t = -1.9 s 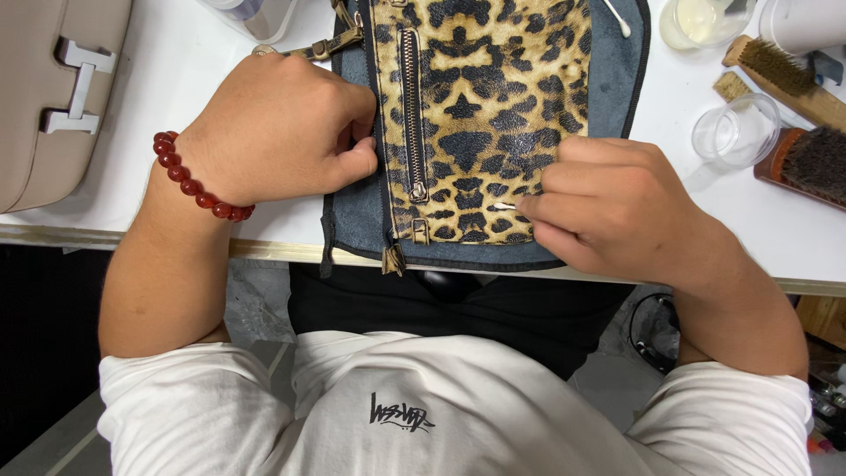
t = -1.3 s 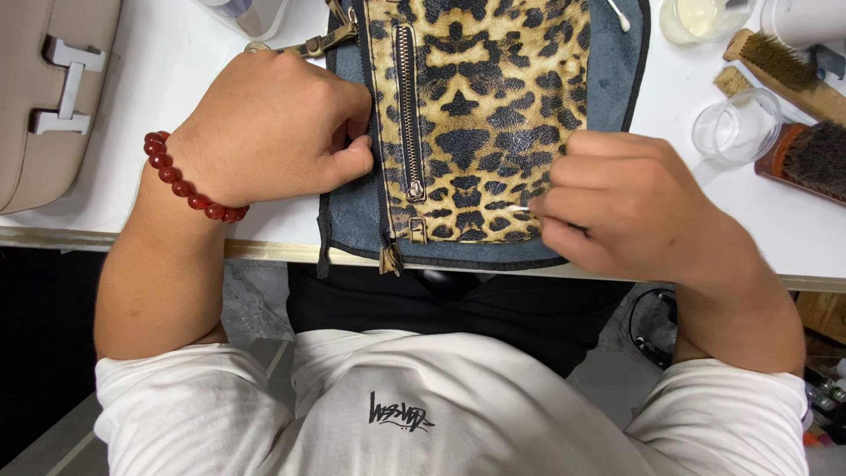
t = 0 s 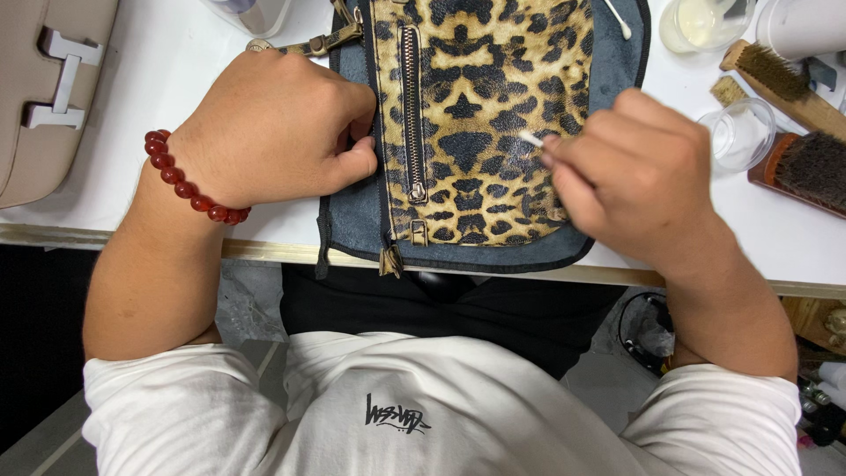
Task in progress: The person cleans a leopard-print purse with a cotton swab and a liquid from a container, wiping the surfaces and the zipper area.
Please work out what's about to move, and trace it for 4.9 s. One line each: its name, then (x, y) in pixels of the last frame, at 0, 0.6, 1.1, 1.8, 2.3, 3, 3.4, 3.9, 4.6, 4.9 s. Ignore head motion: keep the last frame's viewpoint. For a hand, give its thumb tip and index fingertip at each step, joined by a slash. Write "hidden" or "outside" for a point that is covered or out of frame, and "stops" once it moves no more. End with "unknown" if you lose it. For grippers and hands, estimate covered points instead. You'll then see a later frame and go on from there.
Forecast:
white cotton swab: (537, 141) (504, 173) (518, 163) (494, 181) (501, 164) (507, 154) (504, 155) (509, 160) (575, 162) (593, 177)
left hand: (362, 136)/(343, 137) (361, 141)/(340, 138) (362, 138)/(343, 138) (359, 140)/(341, 138) (361, 139)/(340, 139) (360, 138)/(343, 136) (360, 138)/(340, 135) (361, 138)/(344, 137) (355, 144)/(334, 134) (327, 224)/(352, 185)
right hand: (557, 146)/(559, 142) (528, 170)/(533, 168) (537, 172)/(535, 166) (513, 193)/(511, 185) (519, 166)/(524, 164) (530, 155)/(527, 148) (520, 169)/(516, 159) (527, 171)/(525, 159) (579, 169)/(561, 163) (597, 194)/(582, 195)

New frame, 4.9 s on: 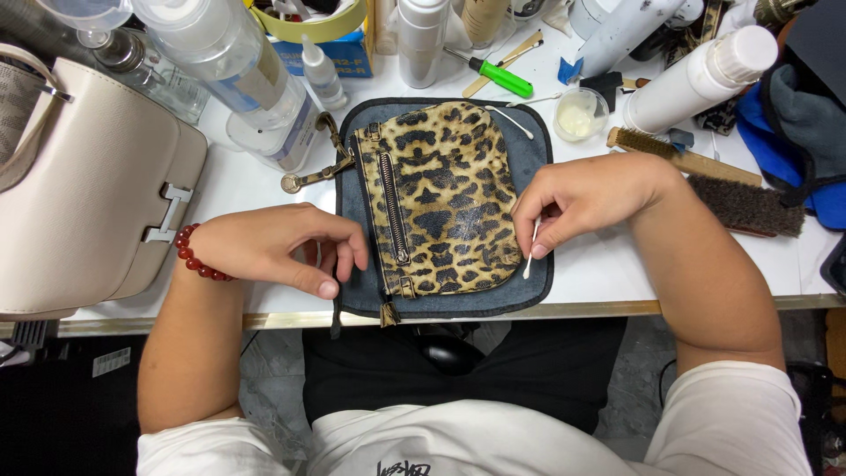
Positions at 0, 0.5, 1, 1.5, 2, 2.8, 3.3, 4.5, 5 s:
white cotton swab: (533, 246) (467, 311) (430, 328) (394, 344) (343, 365) (467, 157) (501, 92) (542, 98) (539, 72)
left hand: (335, 300)/(353, 275) (405, 168)/(416, 168) (457, 160)/(415, 205) (458, 152)/(453, 197) (417, 188)/(446, 234) (575, 425)/(647, 340) (575, 344)/(649, 280) (597, 303)/(513, 264) (593, 189)/(540, 222)
right hand: (537, 257)/(530, 261) (489, 301)/(481, 302) (399, 319)/(400, 307) (418, 335)/(406, 335) (380, 350)/(366, 351) (473, 152)/(454, 177) (499, 76)/(488, 111) (556, 88)/(536, 139) (547, 32)/(526, 64)

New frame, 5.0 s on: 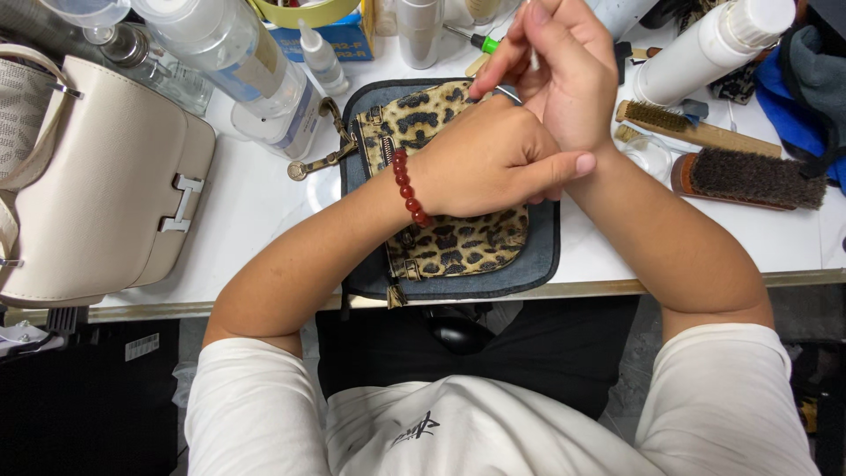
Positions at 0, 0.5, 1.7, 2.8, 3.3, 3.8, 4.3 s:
white cotton swab: (534, 46) (489, 99) (486, 213) (482, 183) (478, 193) (478, 205) (469, 225)
left hand: (590, 162)/(541, 199) (402, 133)/(375, 156) (357, 194)/(343, 205) (359, 205)/(345, 208) stops
right hand: (540, 4)/(521, 39) (505, 80)/(495, 85) (504, 216)/(498, 210) (496, 190)/(492, 183) (491, 201)/(486, 194) (495, 210)/(490, 207) (489, 227)/(482, 224)

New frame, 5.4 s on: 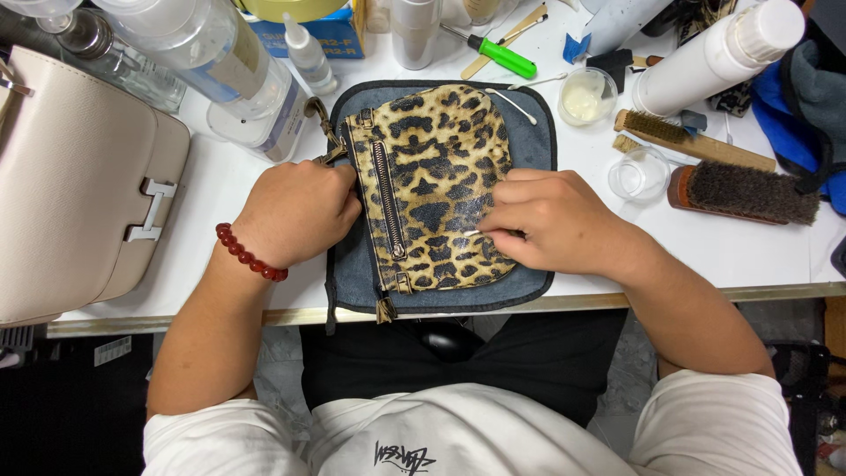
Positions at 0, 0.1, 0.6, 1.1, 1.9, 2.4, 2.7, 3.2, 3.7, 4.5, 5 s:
white cotton swab: (476, 233) (479, 223) (475, 231) (479, 222) (496, 204) (492, 239) (490, 246) (492, 232) (484, 258) (480, 239) (474, 245)
right hand: (495, 237)/(491, 231) (498, 227)/(493, 223) (495, 237)/(494, 233) (499, 227)/(495, 219) (516, 207)/(517, 203) (507, 243)/(511, 238) (507, 249)/(510, 245) (509, 235)/(512, 232) (503, 259)/(509, 257) (500, 243)/(502, 239) (493, 247)/(495, 244)

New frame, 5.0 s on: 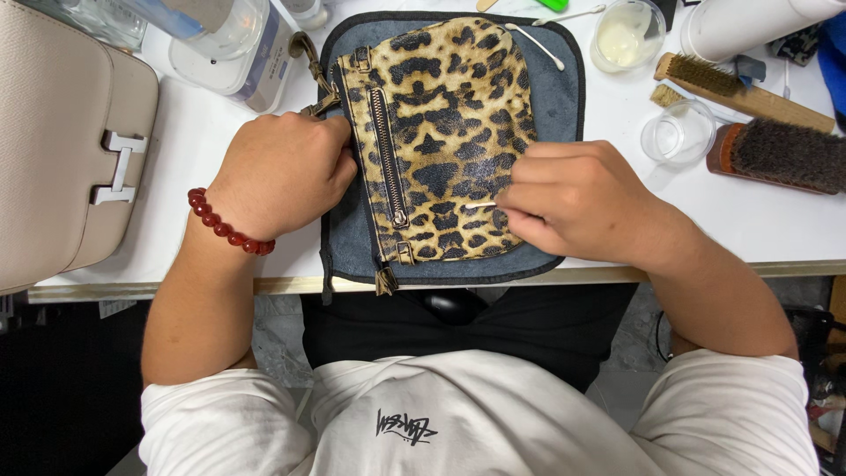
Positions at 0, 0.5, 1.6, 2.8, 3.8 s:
white cotton swab: (485, 205) (491, 251) (493, 235) (501, 235) (491, 233)
right hand: (507, 209)/(510, 205) (513, 249)/(514, 242) (520, 236)/(517, 236) (529, 236)/(534, 238) (518, 229)/(516, 233)

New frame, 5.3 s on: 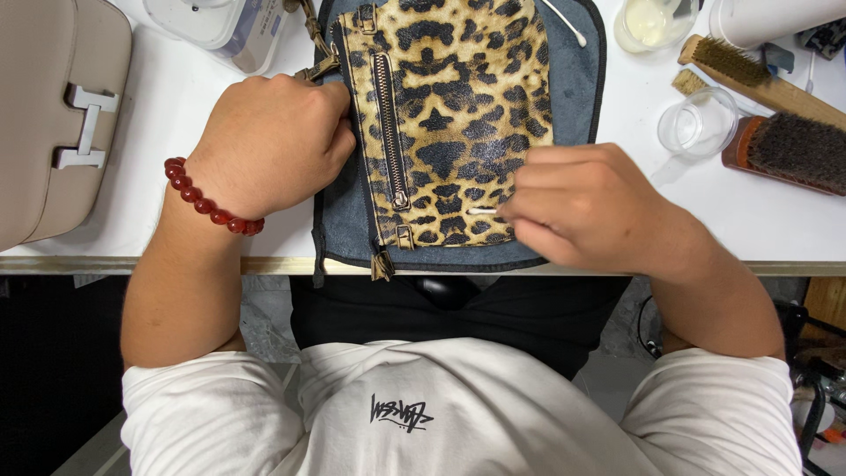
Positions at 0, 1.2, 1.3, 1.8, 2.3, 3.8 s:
white cotton swab: (488, 210) (501, 220) (507, 206) (510, 193) (514, 190) (665, 1)
right hand: (515, 214)/(517, 215) (527, 228)/(529, 226) (531, 213)/(532, 208) (536, 198)/(539, 199) (538, 199)/(544, 193) (686, 22)/(683, 11)

